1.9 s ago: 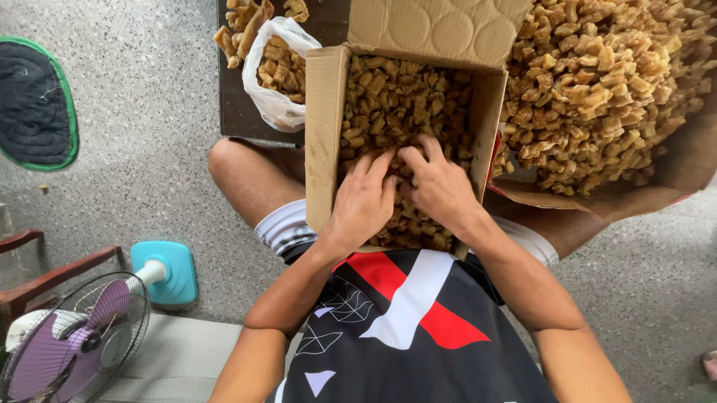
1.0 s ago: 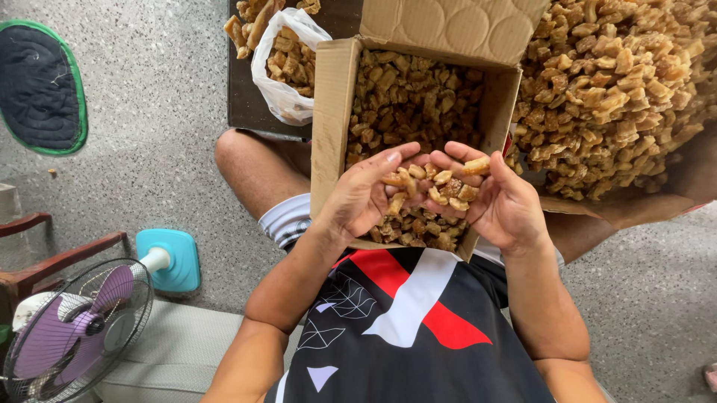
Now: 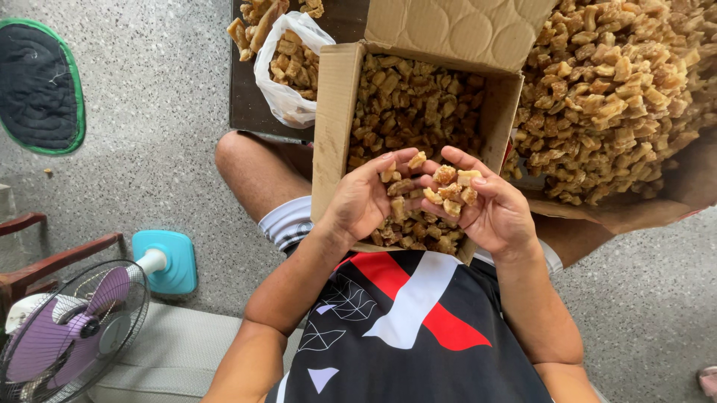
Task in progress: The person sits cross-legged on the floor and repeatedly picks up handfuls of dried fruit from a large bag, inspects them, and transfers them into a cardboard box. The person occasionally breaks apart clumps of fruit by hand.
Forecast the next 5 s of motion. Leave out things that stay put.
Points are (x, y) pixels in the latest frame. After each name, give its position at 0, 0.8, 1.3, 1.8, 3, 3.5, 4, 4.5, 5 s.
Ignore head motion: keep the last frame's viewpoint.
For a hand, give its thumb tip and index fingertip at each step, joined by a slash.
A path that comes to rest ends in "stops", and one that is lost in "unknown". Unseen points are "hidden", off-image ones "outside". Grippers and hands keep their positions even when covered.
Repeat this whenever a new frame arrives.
small open cardboard box of dried fruit: (418, 148) (418, 148) (418, 148) (418, 148) (418, 148) (418, 139) (423, 121) (422, 124) (436, 123)
handful of dried fruit pieces: (435, 185) (425, 192) (450, 188) hidden hidden hidden hidden hidden hidden
left hand: (386, 156)/(416, 154) (397, 173)/(438, 151) (371, 191)/(430, 153) (377, 165)/(394, 141) (393, 166)/(406, 151) (386, 130)/(378, 95) unknown
right hand: (477, 177)/(447, 150) (442, 170)/(425, 157) (462, 182)/(456, 162) (607, 126)/(625, 92) (407, 207)/(416, 155) (415, 177)/(429, 117) (421, 112)/(428, 60) (492, 222)/(482, 215) (453, 178)/(451, 176)

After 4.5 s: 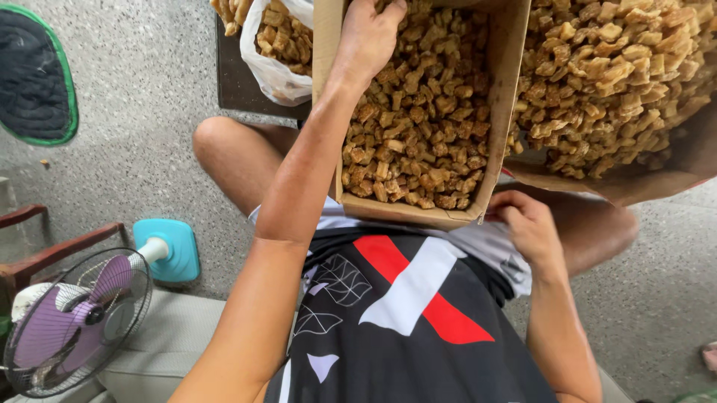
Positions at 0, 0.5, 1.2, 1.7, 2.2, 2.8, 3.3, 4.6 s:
small open cardboard box of dried fruit: (423, 98) (439, 98) (431, 96) (432, 108) (425, 115) stops
left hand: (403, 2)/outside outside outside (429, 173)/(422, 127) (404, 178)/(399, 148) (411, 162)/(410, 149) (372, 131)/(399, 118) (387, 146)/(412, 124)
right hand: (500, 202)/(489, 195) (458, 159)/(456, 157) (475, 157)/(476, 159) (537, 200)/(526, 200) (420, 105)/(450, 70) (421, 161)/(423, 139) (478, 114)/(444, 108) (473, 129)/(443, 120)

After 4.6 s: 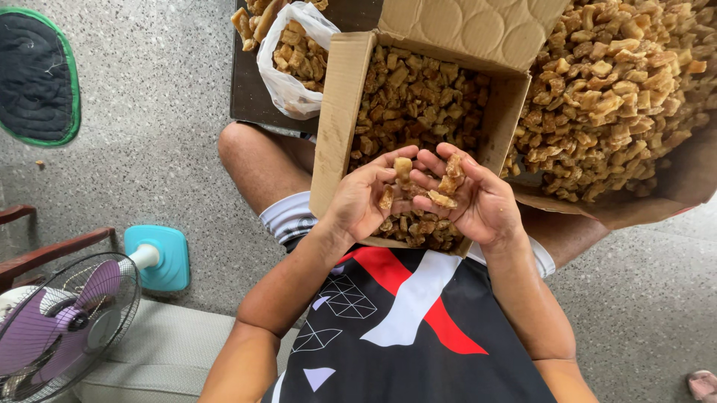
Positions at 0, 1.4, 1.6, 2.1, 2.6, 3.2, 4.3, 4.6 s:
handful of dried fruit pieces: hidden hidden hidden hidden (419, 173) (431, 184) (423, 181) (423, 181)
left hand: (389, 168)/(413, 149) (410, 219)/(410, 178) (409, 227)/(406, 192) (396, 185)/(396, 169) (404, 178)/(409, 148) (402, 176)/(427, 157) (397, 171)/(415, 155) (397, 169)/(413, 152)
right hand: (470, 158)/(442, 147) (555, 121)/(573, 85) (405, 137)/(415, 96) (400, 156)/(407, 111) (416, 191)/(416, 162) (475, 158)/(444, 158) (486, 156)/(450, 145) (485, 153)/(446, 152)

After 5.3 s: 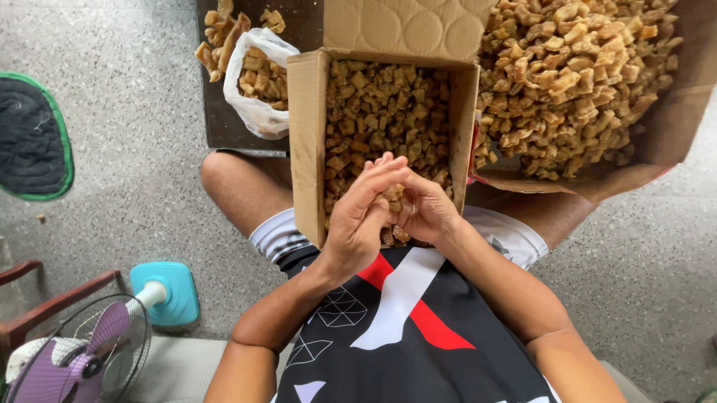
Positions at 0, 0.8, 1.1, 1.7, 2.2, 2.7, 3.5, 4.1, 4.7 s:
handful of dried fruit pieces: hidden hidden hidden hidden (378, 172) (389, 183) (388, 175) (394, 174) (575, 36)
left hand: (378, 198)/(401, 172) (377, 220)/(373, 194) (376, 225)/(366, 214) (375, 208)/(359, 169) (373, 192)/(367, 150) (350, 163)/(374, 157) (343, 165)/(371, 148) (368, 188)/(380, 148) (360, 190)/(367, 162)
right hand: (406, 166)/(382, 160) (414, 160)/(414, 117) (349, 178)/(354, 125) (376, 198)/(363, 150) (375, 187)/(368, 159) (433, 138)/(403, 135) (441, 137)/(401, 136) (394, 179)/(382, 158) (567, 42)/(578, 7)

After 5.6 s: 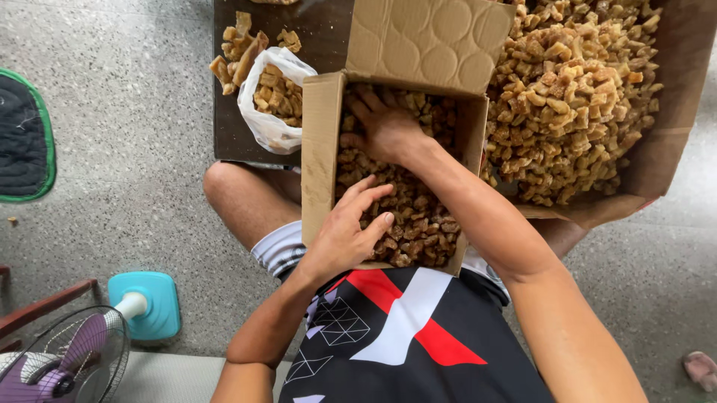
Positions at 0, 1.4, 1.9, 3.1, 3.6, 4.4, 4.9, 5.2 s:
small open cardboard box of dried fruit: (397, 171) (397, 171) (397, 171) (397, 171) (397, 171) (397, 171) (397, 171) (410, 155)
handful of dried fruit pieces: hidden (385, 199) (397, 200) (393, 194) (401, 190) hidden hidden hidden
left hand: (389, 219)/(389, 188) (389, 198)/(380, 166) (375, 183)/(393, 176) (350, 171)/(385, 156) (344, 192)/(378, 161) (404, 243)/(404, 191) (360, 194)/(334, 157) (337, 146)/(327, 120)
right hand: (350, 141)/(351, 101) (389, 216)/(382, 185) (411, 195)/(395, 175) (429, 170)/(402, 173) (422, 175)/(399, 167) (544, 111)/(565, 79) (459, 190)/(489, 156) (468, 153)/(481, 153)

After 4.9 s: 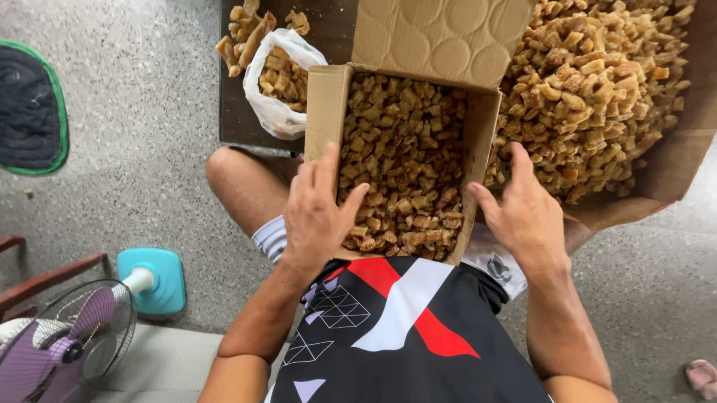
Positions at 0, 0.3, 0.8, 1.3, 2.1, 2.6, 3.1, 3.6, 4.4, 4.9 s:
small open cardboard box of dried fruit: (403, 163) (412, 148) (413, 147) (419, 138) (433, 97) (418, 93) (409, 132) (410, 123) (408, 115) (411, 135)
left hand: (363, 193)/(337, 155) (341, 144)/(331, 117) (343, 128)/(334, 105) (345, 126)/(336, 106) unknown
right hand: (464, 190)/(496, 156) (475, 152)/(489, 153) (486, 150)/(495, 138) (429, 198)/(417, 194) (451, 162)/(427, 153) (453, 174)/(426, 172) (461, 227)/(473, 225) (427, 186)/(423, 159) (423, 214)/(413, 183) (407, 221)/(407, 157)

